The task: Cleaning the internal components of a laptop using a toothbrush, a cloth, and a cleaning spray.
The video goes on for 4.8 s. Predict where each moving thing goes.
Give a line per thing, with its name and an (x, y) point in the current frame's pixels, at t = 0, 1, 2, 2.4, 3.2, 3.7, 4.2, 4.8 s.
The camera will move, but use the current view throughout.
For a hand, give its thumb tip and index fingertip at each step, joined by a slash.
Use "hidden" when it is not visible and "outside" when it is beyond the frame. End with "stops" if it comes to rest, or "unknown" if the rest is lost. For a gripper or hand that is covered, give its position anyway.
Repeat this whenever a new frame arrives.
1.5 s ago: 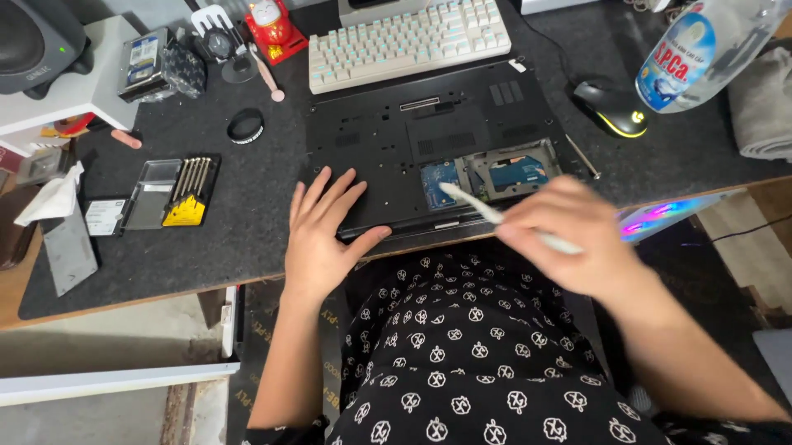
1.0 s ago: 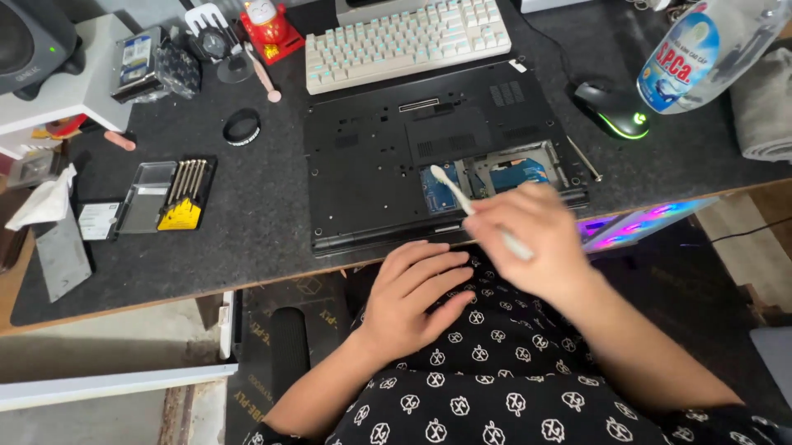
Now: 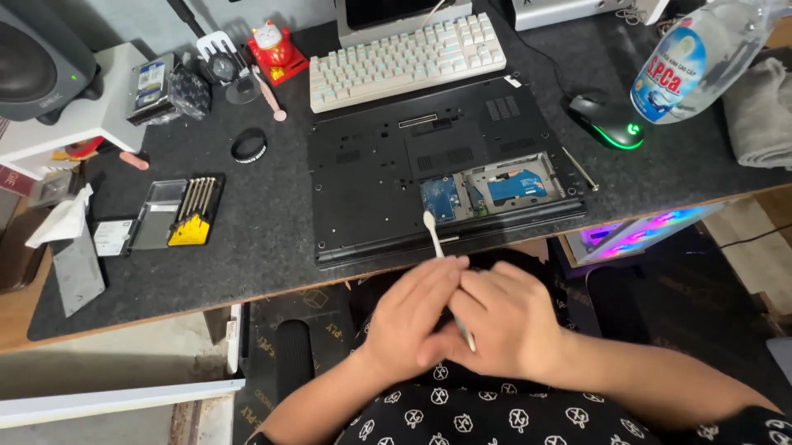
white toothbrush: (449, 279) (467, 208) (475, 214) (476, 261) (472, 266) (475, 238) (490, 184) (476, 241)
left hand: (462, 339)/(456, 258) (527, 248)/(510, 208) (515, 231)/(516, 201) (498, 287)/(504, 250) (479, 291)/(486, 243) (485, 265)/(482, 222) (356, 232)/(346, 216) (392, 255)/(362, 206)
right hand: (426, 322)/(459, 306) (513, 243)/(532, 253) (517, 231)/(544, 246) (486, 289)/(503, 293) (462, 287)/(483, 290) (472, 249)/(482, 247) (516, 191)/(498, 177) (496, 244)/(471, 247)

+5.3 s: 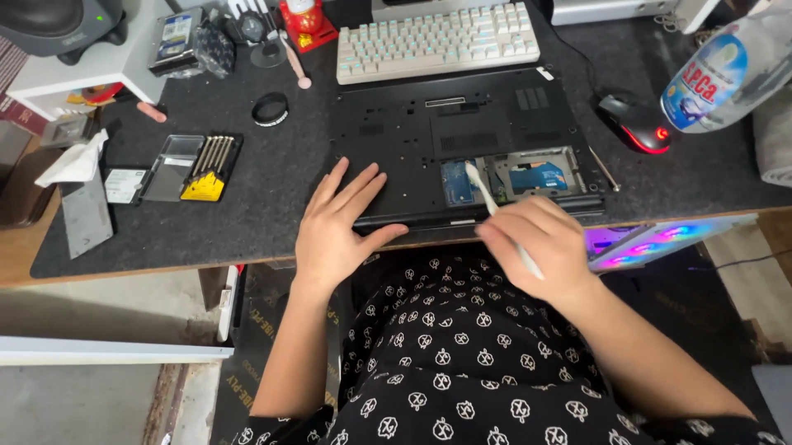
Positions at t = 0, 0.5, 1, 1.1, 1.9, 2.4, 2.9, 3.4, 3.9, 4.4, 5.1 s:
white toothbrush: (501, 220) (483, 213) (475, 232) (496, 207) (512, 204) (501, 232) (501, 199) (519, 223) (502, 213) (467, 257) (514, 228)
left hand: (408, 228)/(383, 178) (408, 229)/(383, 177) (409, 229)/(384, 178) (409, 228)/(385, 178) (408, 231)/(383, 179) (409, 231)/(384, 179) (409, 229)/(384, 179) (408, 229)/(384, 178) (409, 228)/(385, 180) (479, 342)/(465, 239) (450, 310)/(443, 273)
right hand: (473, 237)/(477, 235) (468, 233)/(466, 235) (471, 239)/(466, 240) (485, 219)/(478, 218) (513, 207)/(512, 214) (506, 230)/(501, 237) (506, 203)/(503, 211) (522, 221)/(519, 229) (504, 221)/(510, 236) (452, 260)/(477, 276) (511, 230)/(517, 235)

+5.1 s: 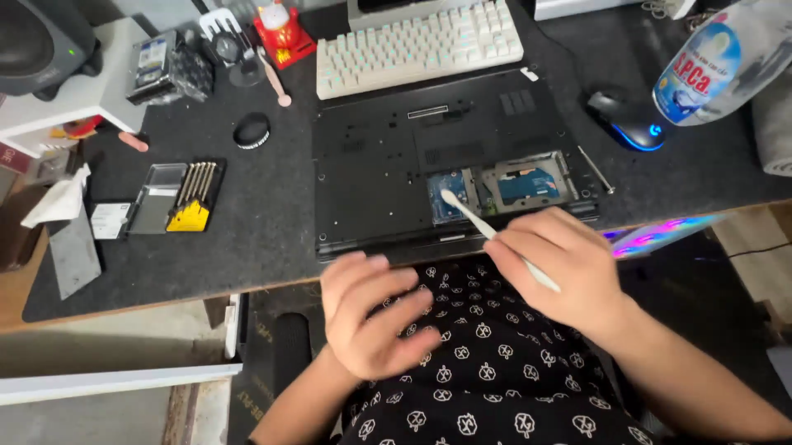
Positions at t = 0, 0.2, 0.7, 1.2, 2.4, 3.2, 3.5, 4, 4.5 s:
white toothbrush: (497, 240) (525, 234) (523, 177) (588, 195) (518, 160) (491, 183) (497, 172) (491, 171) (485, 173)
left hand: (432, 335)/(425, 295) (382, 238)/(373, 223) (354, 207)/(346, 170) (338, 221)/(350, 214) (391, 225)/(396, 203) (387, 226)/(367, 185) (385, 225)/(367, 185) stops
right hand: (494, 242)/(501, 247) (520, 237)/(523, 239) (525, 188)/(520, 178) (607, 197)/(587, 195) (528, 183)/(513, 168) (506, 185)/(488, 185) (520, 172)/(494, 177) (527, 164)/(487, 172) (515, 175)/(484, 179)

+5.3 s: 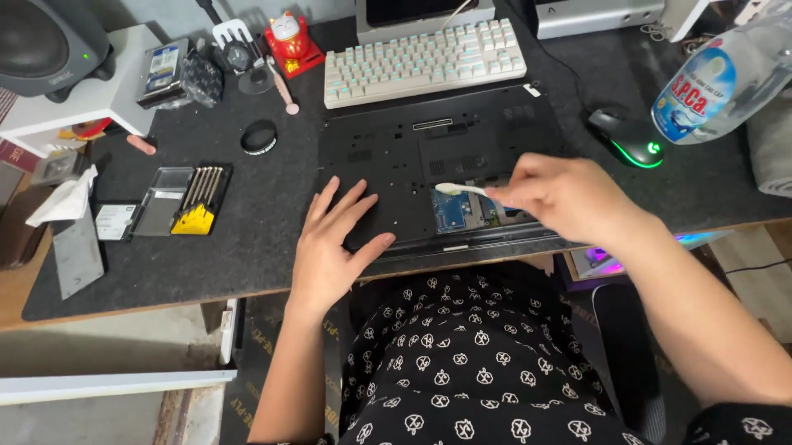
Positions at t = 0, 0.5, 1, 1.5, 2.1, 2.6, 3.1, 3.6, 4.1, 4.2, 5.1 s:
white toothbrush: (494, 193) (560, 192) (524, 246) (510, 255) (509, 267) (558, 204) (638, 81) (691, 1) outside outside (569, 184)
left hand: (388, 234)/(375, 196) (411, 281)/(397, 218) (407, 281)/(399, 224) (407, 279)/(400, 225) (409, 276)/(400, 224) (395, 281)/(393, 222) (394, 279)/(393, 226) (396, 280)/(394, 225) (397, 280)/(394, 226) (397, 280)/(394, 226) (397, 271)/(391, 225)
right hand: (527, 194)/(488, 194) (562, 247)/(547, 232) (521, 267)/(508, 241) (508, 264)/(493, 254) (511, 271)/(488, 265) (550, 205)/(547, 189) (622, 8)/outside (620, 28)/outside (633, 24)/outside (634, 24)/outside (576, 181)/(572, 183)

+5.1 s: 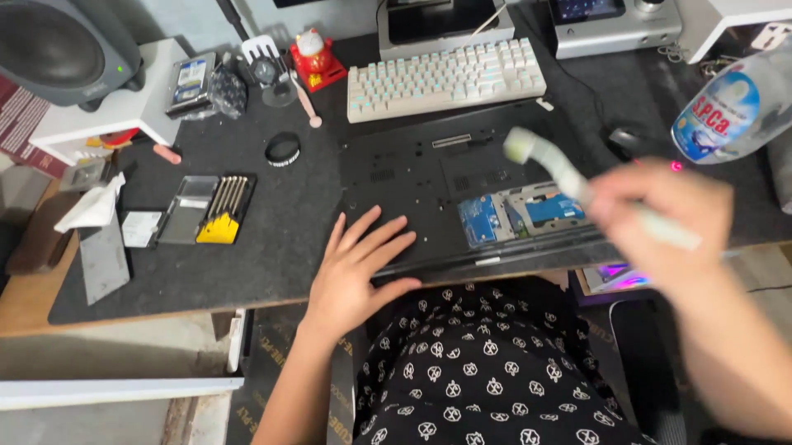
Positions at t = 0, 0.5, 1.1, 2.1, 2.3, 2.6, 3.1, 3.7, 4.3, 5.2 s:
white toothbrush: (594, 198) (529, 267) (534, 254) (538, 218) (534, 221) (533, 224) (573, 246) (551, 263) (488, 254) (496, 269)
left hand: (417, 282)/(412, 236) (422, 280)/(411, 233) (423, 280)/(411, 232) (420, 276)/(408, 233) (422, 277)/(409, 232) (420, 275)/(409, 232) (420, 275)/(408, 231) (409, 268)/(402, 225) (502, 279)/(511, 265) (527, 326)/(511, 278)
right hand: (600, 195)/(596, 198) (540, 268)/(531, 273) (543, 257)/(530, 260) (549, 230)/(540, 225) (551, 230)/(542, 223) (547, 236)/(541, 231) (571, 255)/(562, 252) (548, 267)/(539, 274) (523, 323)/(523, 228) (610, 149)/(619, 121)

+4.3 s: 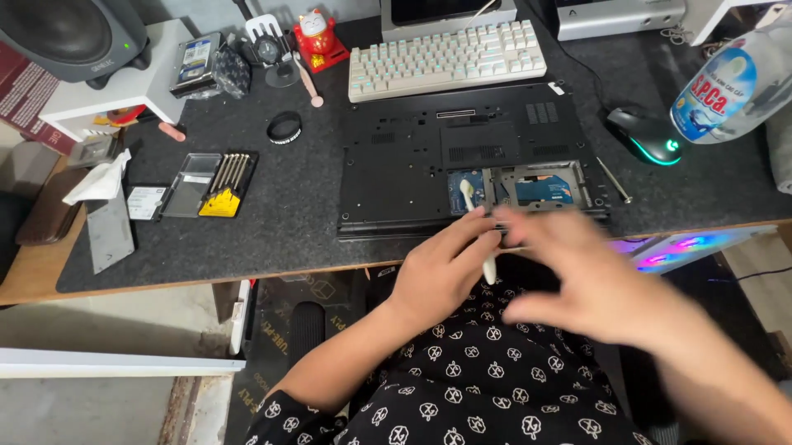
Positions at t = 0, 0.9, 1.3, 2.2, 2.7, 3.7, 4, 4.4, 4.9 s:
white toothbrush: (478, 229) (484, 243) (473, 227) (478, 242) (472, 235) (504, 236) (517, 237) (518, 214) (502, 197)
black computer mouse with coloured light: (643, 135) (625, 129) (622, 128) (621, 130) (615, 131) (611, 134) (613, 131) (624, 135) (624, 135)
left hand: (491, 253)/(500, 239) (512, 295)/(499, 252) (512, 280)/(494, 244) (517, 291)/(498, 254) (515, 284)/(495, 253) (550, 286)/(521, 250) (571, 283)/(534, 253) (574, 249)/(542, 223) (544, 225)/(510, 212)
right hand: (511, 298)/(512, 204) (604, 134)/(613, 106) (601, 136)/(612, 109) (603, 138)/(615, 104) (597, 142)/(605, 111) (593, 140)/(607, 108) (591, 139)/(607, 105) (606, 178)/(607, 157) (515, 186)/(497, 187)

